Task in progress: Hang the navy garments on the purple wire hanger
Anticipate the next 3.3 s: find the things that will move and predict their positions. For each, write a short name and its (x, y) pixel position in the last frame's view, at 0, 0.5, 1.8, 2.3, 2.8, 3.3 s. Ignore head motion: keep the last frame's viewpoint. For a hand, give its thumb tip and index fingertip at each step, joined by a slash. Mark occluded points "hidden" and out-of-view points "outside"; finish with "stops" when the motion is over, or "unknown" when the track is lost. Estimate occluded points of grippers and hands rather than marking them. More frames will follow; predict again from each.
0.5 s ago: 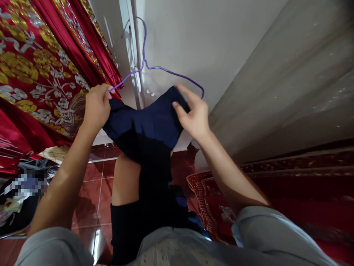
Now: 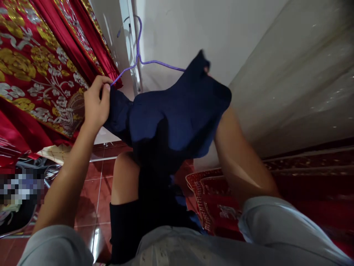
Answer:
navy dress: (158, 140) (159, 134) (143, 139) (150, 141) (145, 140) (148, 140)
purple wire hanger: (139, 64) (143, 66) (120, 40) (134, 70) stops
left hand: (109, 79)/(112, 82) (109, 93)/(109, 93) (115, 122)/(121, 106) (143, 148)/(140, 151) (143, 156)/(143, 151) (146, 156)/(146, 151)

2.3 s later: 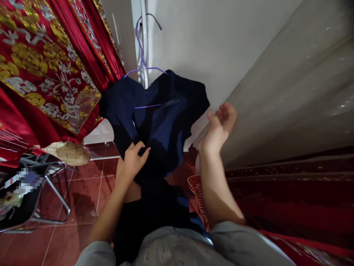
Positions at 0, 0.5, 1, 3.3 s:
navy dress: (155, 140) (151, 139) (153, 139) (162, 155)
left hand: (148, 148)/(145, 150) (148, 155)/(148, 150) (151, 155)/(151, 150) unknown
right hand: (209, 114)/(219, 106) (150, 150)/(151, 151) (158, 151)/(156, 151) (154, 125)/(153, 126)

